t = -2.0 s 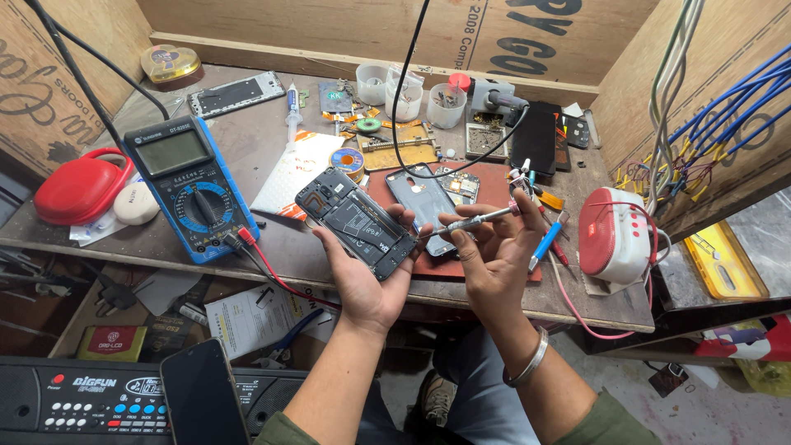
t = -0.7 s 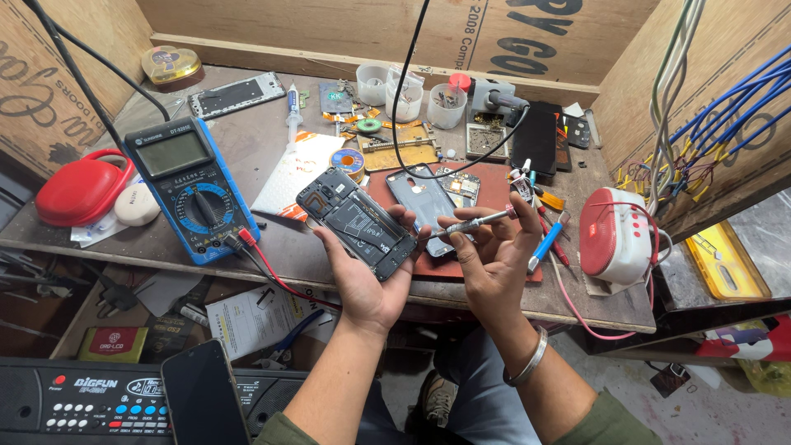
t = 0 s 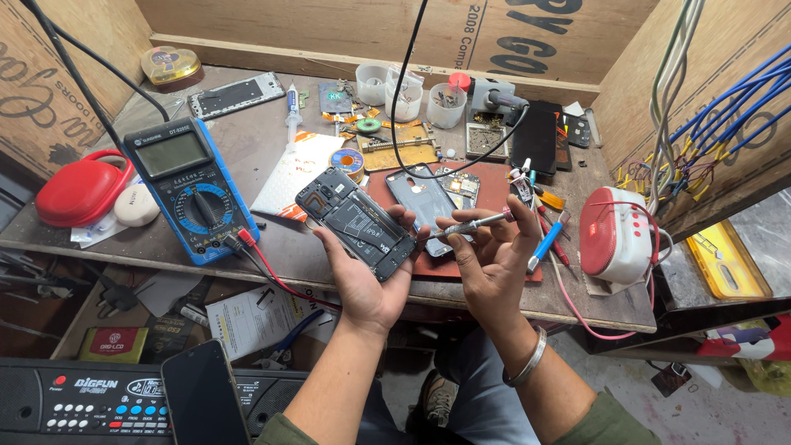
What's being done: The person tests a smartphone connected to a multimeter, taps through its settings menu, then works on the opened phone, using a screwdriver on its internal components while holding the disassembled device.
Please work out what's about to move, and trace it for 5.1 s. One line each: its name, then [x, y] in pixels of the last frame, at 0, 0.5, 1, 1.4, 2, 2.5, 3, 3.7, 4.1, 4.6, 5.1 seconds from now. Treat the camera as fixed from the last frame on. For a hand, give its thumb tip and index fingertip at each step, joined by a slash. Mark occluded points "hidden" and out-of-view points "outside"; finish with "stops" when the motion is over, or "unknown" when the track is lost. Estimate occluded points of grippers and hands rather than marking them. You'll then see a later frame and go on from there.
opened black smartphone with exposed battery: [356, 224] [356, 224] [357, 224] [358, 224] [359, 222] [360, 222] [362, 223] [383, 238] [408, 298] [423, 301] [422, 300]
silver precision screwdriver with pink cap: [466, 225] [453, 228] [448, 218] [458, 218] [461, 213] [481, 211] [484, 212] [514, 203] [517, 206] [483, 213] [478, 213]
left hand: [310, 229]/[371, 199] [311, 229]/[377, 203] [312, 229]/[375, 199] [312, 228]/[374, 200] [315, 226]/[385, 201] [318, 225]/[375, 198] [320, 224]/[375, 195] [335, 231]/[395, 203] [350, 249]/[420, 236] [376, 250]/[418, 223] [375, 248]/[420, 223]
right hand: [455, 239]/[508, 196] [461, 235]/[476, 207] [460, 216]/[476, 195] [455, 214]/[476, 200] [451, 226]/[498, 174] [471, 222]/[512, 180] [475, 223]/[520, 180] [501, 212]/[559, 176] [506, 217]/[565, 179] [476, 225]/[529, 181] [469, 224]/[521, 179]

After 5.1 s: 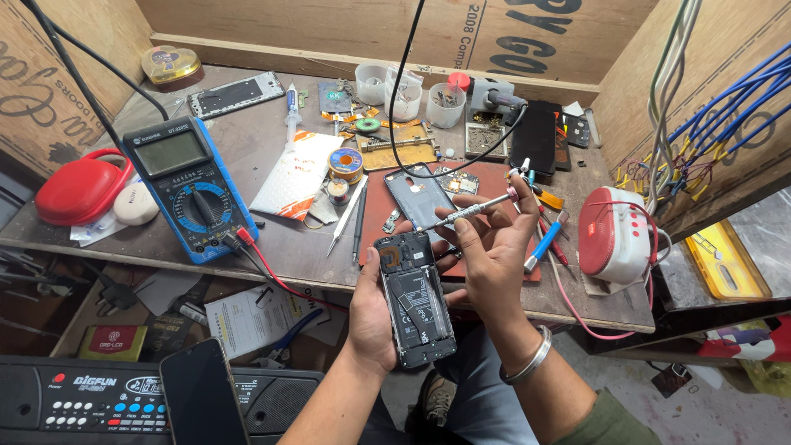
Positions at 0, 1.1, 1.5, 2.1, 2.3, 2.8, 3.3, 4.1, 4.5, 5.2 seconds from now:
silver precision screwdriver with pink cap: [470, 211] [461, 211] [460, 213] [450, 218] [449, 219] [447, 229] [459, 214] [457, 206] [454, 206] [438, 209]
right hand: [461, 222]/[513, 177] [448, 226]/[505, 175] [446, 228]/[500, 180] [438, 236]/[484, 188] [433, 236]/[481, 180] [420, 233]/[425, 220] [441, 216]/[436, 213] [447, 213]/[500, 169] [445, 213]/[492, 169] [444, 208]/[461, 184]

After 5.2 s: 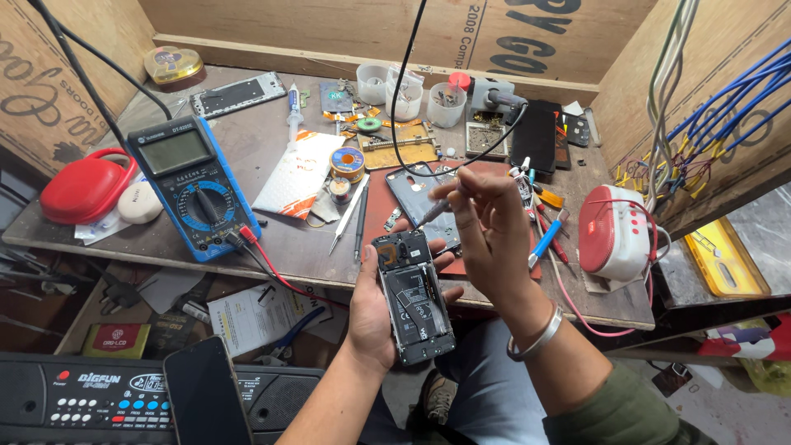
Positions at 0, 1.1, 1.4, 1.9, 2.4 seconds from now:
opened black smartphone with exposed battery: [413, 297] [414, 298] [391, 272] stops
silver precision screwdriver with pink cap: [441, 206] [455, 199] [494, 202] stops
left hand: [365, 245]/[408, 221] [364, 244]/[410, 221] [336, 228]/[379, 200] stops
right hand: [447, 206]/[464, 182] [448, 208]/[494, 156] [486, 210]/[536, 169] [478, 218]/[517, 175] [483, 213]/[540, 175]

